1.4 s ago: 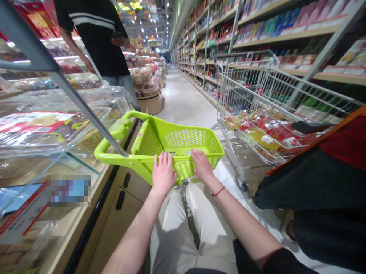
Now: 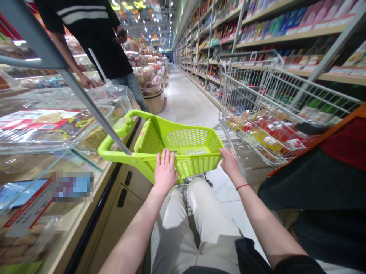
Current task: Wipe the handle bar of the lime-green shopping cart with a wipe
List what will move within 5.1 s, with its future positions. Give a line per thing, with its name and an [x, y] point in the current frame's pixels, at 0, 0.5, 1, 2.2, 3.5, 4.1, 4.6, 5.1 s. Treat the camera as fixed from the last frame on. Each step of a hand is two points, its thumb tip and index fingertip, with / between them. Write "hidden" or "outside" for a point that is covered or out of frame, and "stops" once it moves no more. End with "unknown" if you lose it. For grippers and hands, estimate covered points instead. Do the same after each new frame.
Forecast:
lime-green shopping cart: [170, 145] [174, 142] [178, 139] [180, 135] [175, 133] stops
small white wipe: hidden hidden hidden hidden [191, 152] [181, 156] hidden hidden
left hand: [176, 170]/[173, 153] [175, 168]/[173, 147] [182, 167]/[179, 147] [175, 169]/[181, 154] [166, 176]/[171, 160] stops
right hand: [225, 160]/[217, 150] [226, 161]/[218, 153] [218, 164]/[213, 153] [200, 167]/[187, 157] [196, 161]/[187, 153] [186, 163]/[176, 157] [180, 165]/[177, 157] [171, 165]/[166, 157]

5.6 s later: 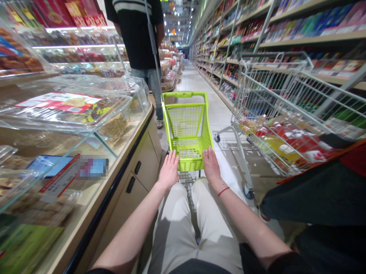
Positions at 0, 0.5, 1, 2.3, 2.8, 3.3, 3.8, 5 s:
small white wipe: hidden [185, 156] hidden hidden hidden hidden [190, 155] [206, 158]
right hand: [207, 160]/[203, 150] [187, 164]/[182, 157] [185, 163]/[180, 155] [208, 165]/[202, 154] [188, 167]/[181, 159] [203, 166]/[198, 154] [195, 166]/[186, 158] [211, 161]/[203, 160]

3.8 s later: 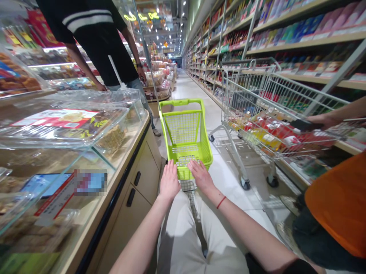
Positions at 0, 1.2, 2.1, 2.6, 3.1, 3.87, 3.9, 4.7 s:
small white wipe: [190, 161] [206, 164] hidden hidden hidden hidden hidden [191, 164]
right hand: [196, 173]/[186, 165] [212, 167]/[203, 166] [195, 171]/[187, 164] [184, 173]/[179, 163] [202, 170]/[195, 163] [197, 172]/[190, 164] [200, 172]/[192, 163] [196, 174]/[188, 166]

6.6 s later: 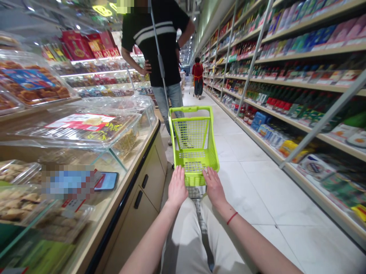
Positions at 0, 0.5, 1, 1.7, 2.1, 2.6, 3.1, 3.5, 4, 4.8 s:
right hand: [210, 182]/[202, 170] [207, 182]/[197, 174] [188, 182]/[181, 174] [194, 182]/[185, 172] [206, 180]/[195, 173] [194, 180]/[185, 173] [208, 180]/[198, 173] [207, 181]/[198, 171] [204, 181]/[194, 174] [213, 182]/[201, 175]

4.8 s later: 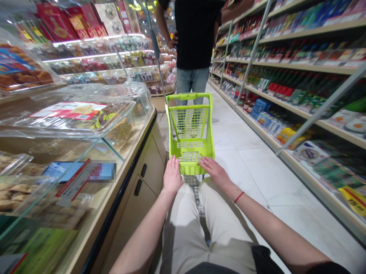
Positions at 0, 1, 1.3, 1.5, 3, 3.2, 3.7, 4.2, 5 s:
small white wipe: hidden [213, 154] hidden hidden [210, 148] [212, 155] [202, 158] [186, 160] [202, 160]
left hand: [177, 174]/[177, 159] [189, 177]/[192, 161] [193, 179]/[196, 160] [191, 178]/[195, 161] [191, 178]/[194, 160] [193, 178]/[196, 160] [180, 173]/[181, 157] [185, 173]/[187, 160] [183, 174]/[188, 159]
right hand: [211, 169]/[199, 163] [221, 162]/[209, 153] [210, 170]/[197, 161] [213, 169]/[200, 162] [216, 157]/[206, 153] [215, 152]/[208, 146] [206, 166]/[199, 159] [188, 171]/[182, 162] [190, 168]/[185, 159]

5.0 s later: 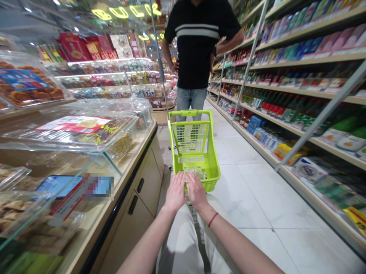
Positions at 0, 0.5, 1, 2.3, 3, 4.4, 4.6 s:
small white wipe: [201, 176] [212, 176] [191, 178] hidden hidden hidden hidden
right hand: [189, 184]/[183, 174] [214, 184]/[209, 172] [195, 186]/[188, 177] [207, 187]/[199, 176] [220, 187]/[210, 176] [218, 187]/[206, 177] [222, 187]/[212, 175]

